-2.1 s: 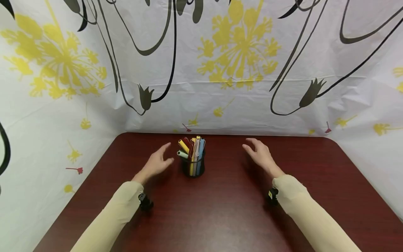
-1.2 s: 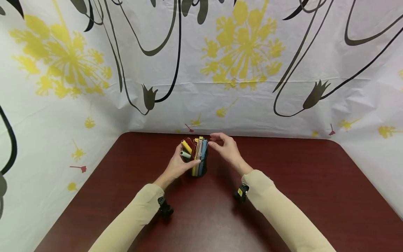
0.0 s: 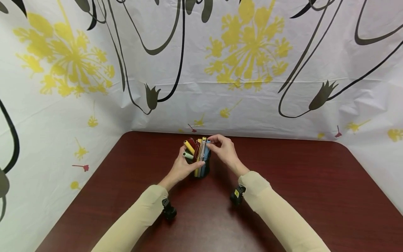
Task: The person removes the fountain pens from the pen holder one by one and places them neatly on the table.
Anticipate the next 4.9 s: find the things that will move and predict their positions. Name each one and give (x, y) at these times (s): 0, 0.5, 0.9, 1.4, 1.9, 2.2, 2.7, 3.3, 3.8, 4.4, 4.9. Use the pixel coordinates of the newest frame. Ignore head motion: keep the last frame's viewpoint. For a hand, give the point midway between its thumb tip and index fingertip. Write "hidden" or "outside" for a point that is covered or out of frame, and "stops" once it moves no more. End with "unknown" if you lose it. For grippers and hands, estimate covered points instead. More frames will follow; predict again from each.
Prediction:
light blue fountain pen: (205, 157) (206, 154) (210, 147) (220, 139) (232, 136) (244, 139) (257, 146) (258, 149) stops
right hand: (211, 142) (212, 139) (220, 131) (237, 124) (254, 126) (265, 132) (279, 142) (279, 146) stops

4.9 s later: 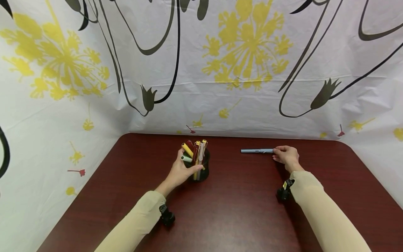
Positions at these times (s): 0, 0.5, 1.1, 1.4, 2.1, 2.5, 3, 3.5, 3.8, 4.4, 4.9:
right hand: (279, 149) (278, 149) (278, 150) (278, 149) (278, 150) (278, 150) (280, 145) (247, 138) (224, 141) (208, 144) (205, 145)

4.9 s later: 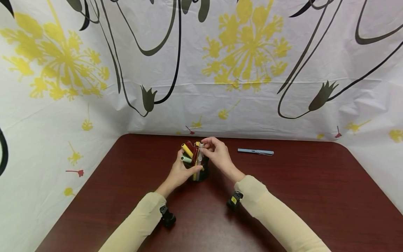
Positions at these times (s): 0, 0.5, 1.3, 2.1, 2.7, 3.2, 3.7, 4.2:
pale pink fountain pen: (200, 160) (201, 161) (204, 158) (220, 143) (241, 144) (257, 151) (259, 155) (257, 156)
right hand: (205, 146) (207, 147) (213, 143) (237, 132) (262, 136) (276, 146) (279, 153) (276, 158)

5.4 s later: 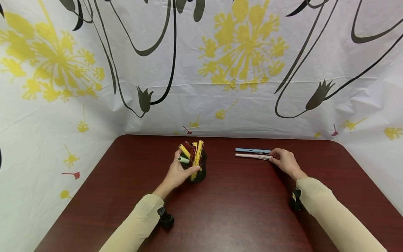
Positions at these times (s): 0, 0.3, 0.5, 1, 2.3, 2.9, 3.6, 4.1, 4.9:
yellow fountain pen: (197, 160) (197, 160) (197, 160) (197, 160) (197, 160) (199, 161) (200, 158) (202, 154) (214, 142)
right hand: (274, 158) (274, 157) (274, 157) (249, 145) (203, 142) (205, 144) (206, 142) (208, 139) (231, 128)

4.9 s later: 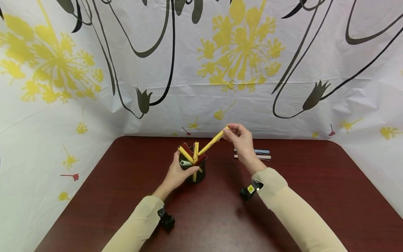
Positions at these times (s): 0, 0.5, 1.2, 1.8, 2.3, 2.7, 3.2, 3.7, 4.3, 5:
yellow fountain pen: (212, 142) (229, 143) (248, 155) (253, 159) stops
right hand: (229, 128) (249, 134) (267, 150) (272, 157) (273, 160) (274, 160) (273, 163) stops

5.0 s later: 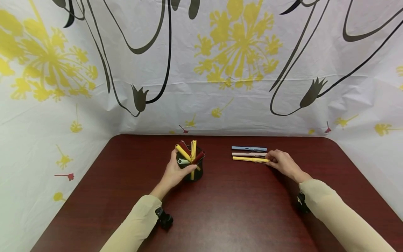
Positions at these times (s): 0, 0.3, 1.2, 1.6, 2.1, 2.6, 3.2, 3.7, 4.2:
dark red fountain pen: (196, 162) (196, 162) (196, 162) (196, 162) (196, 162) (195, 161) (195, 161) (196, 158) (200, 155)
right hand: (270, 162) (270, 162) (248, 146) (223, 147) (208, 152) (205, 153) (206, 151) (210, 148) (215, 146)

